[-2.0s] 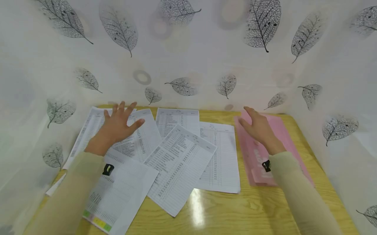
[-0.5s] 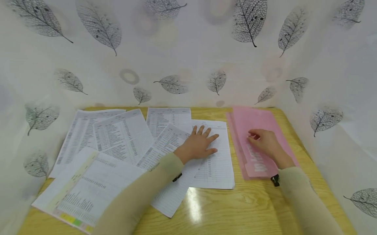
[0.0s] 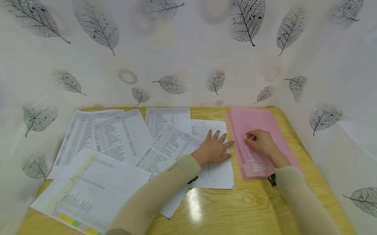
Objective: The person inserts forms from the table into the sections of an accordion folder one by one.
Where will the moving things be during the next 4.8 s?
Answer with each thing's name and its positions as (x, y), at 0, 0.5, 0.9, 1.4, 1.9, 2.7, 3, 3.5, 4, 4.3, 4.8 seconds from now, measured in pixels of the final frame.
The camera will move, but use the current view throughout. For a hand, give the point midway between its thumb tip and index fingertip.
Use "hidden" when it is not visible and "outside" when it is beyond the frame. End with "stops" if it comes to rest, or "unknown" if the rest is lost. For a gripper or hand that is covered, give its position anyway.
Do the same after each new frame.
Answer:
right hand: (246, 137) (245, 138) (246, 137) (248, 131) (243, 127) (250, 124) (259, 119) (266, 115) stops

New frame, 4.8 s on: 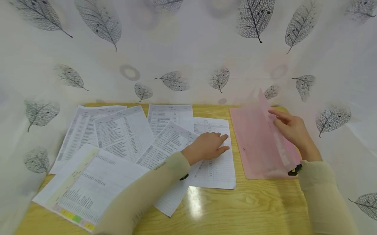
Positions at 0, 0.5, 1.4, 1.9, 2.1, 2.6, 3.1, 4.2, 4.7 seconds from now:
white printed form: (172, 164) (172, 164) (172, 164) (173, 166) (173, 166) (178, 147) (176, 146) (187, 134) (205, 129)
left hand: (228, 142) (181, 131) (150, 136) (152, 140) (152, 142) (152, 139) (154, 134) (161, 123) (179, 118)

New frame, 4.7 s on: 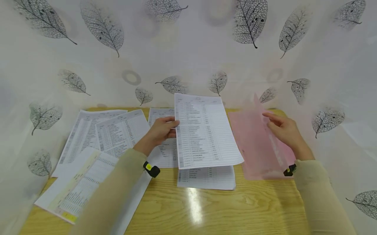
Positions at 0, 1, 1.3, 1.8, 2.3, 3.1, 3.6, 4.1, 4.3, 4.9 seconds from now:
pink plastic accordion folder: (262, 142) (264, 142) (266, 141) (268, 142) stops
white printed form: (204, 131) (230, 131) (234, 132) (239, 135) (244, 134) (247, 131) (250, 134) stops
left hand: (179, 120) (207, 120) (211, 121) (217, 122) (222, 119) (226, 116) (232, 123) (230, 121) (230, 122) (232, 123)

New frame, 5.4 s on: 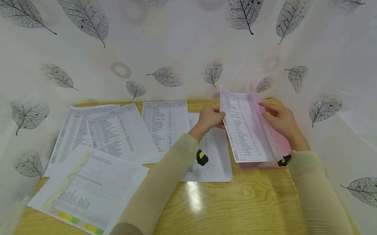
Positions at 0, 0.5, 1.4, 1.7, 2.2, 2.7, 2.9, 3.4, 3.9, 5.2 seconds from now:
white printed form: (244, 126) (247, 125) (244, 124) (245, 124) (246, 124) (246, 124) (246, 124) (248, 124) (251, 125) (253, 124)
left hand: (225, 115) (229, 113) (225, 112) (227, 110) (232, 109) (229, 116) (230, 116) (234, 116) (239, 118) (242, 122)

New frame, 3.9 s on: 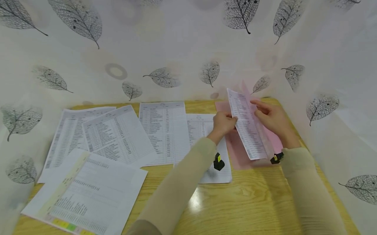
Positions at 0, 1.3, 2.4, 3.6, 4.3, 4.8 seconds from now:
left hand: (237, 118) (240, 122) (196, 116) (103, 130) (76, 134) (80, 135)

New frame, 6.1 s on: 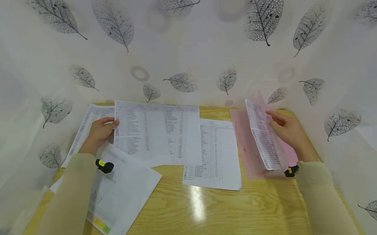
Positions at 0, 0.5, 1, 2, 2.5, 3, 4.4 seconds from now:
white printed form: (143, 133) (153, 128) (168, 130) (208, 129) (228, 127) (231, 129) (248, 134)
left hand: (117, 119) (127, 114) (142, 114) (180, 112) (199, 110) (204, 111) (225, 113)

